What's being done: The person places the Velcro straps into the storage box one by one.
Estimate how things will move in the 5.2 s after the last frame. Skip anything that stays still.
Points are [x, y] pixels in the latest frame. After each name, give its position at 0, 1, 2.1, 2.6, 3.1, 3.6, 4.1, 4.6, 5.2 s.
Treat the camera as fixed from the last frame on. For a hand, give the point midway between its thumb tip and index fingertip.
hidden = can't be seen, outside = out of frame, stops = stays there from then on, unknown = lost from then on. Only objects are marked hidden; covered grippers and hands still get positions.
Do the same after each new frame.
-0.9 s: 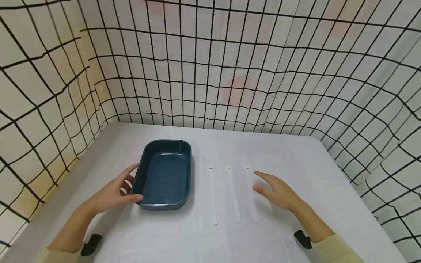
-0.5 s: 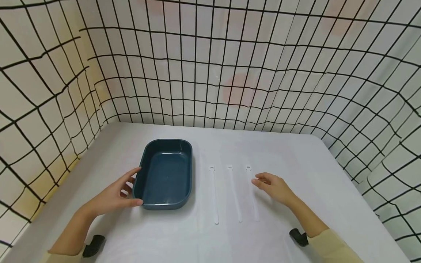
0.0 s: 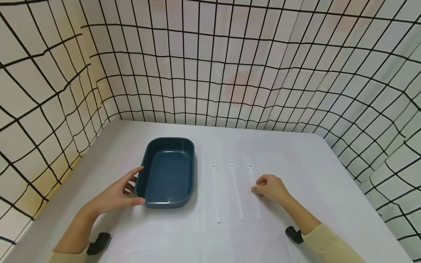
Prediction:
white Velcro strap: [255, 191] [254, 192] [244, 180] [229, 180] [216, 178] [201, 176] [186, 174] [170, 170] [160, 170]
right hand: [257, 187] [257, 188] [247, 175] [233, 175] [219, 174] [204, 172] [190, 169] [176, 164] [165, 166]

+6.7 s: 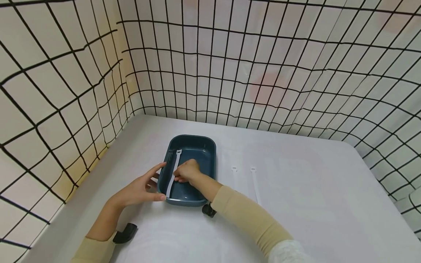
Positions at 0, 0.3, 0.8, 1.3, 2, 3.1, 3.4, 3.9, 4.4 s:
white Velcro strap: [257, 193] [257, 193] [257, 193] [257, 193] [257, 193] [257, 193] [257, 193] [257, 193] [265, 195]
right hand: [178, 173] [179, 174] [180, 174] [179, 167] [212, 163] [249, 176] [257, 180] [261, 185] [260, 187]

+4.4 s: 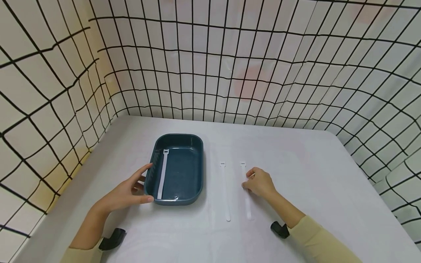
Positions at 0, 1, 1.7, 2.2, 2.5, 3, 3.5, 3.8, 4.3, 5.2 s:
white Velcro strap: [246, 189] [243, 190] [233, 183] [224, 181] [217, 179] [207, 175] [197, 174] [189, 170] [179, 170] [169, 167]
right hand: [248, 181] [246, 177] [237, 173] [228, 169] [221, 167] [211, 165] [201, 163] [194, 161] [185, 160] [175, 158]

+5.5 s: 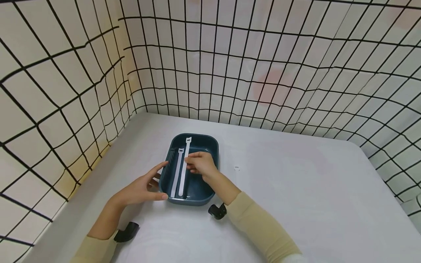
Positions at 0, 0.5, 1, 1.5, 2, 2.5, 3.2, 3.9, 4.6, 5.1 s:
right hand: [189, 158] [187, 162] [188, 165] [188, 167] [188, 167] [189, 164] [196, 158] [219, 167] [238, 172] [244, 180]

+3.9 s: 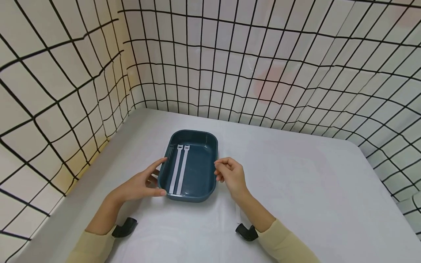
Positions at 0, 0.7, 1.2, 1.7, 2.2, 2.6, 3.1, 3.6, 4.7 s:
white Velcro strap: [237, 207] [237, 207] [237, 207] [242, 192] [241, 193] [242, 191] [238, 177] [224, 172] [192, 163]
right hand: [219, 164] [237, 169] [243, 178] [240, 182] [239, 181] [240, 177] [236, 164] [223, 158] [196, 151]

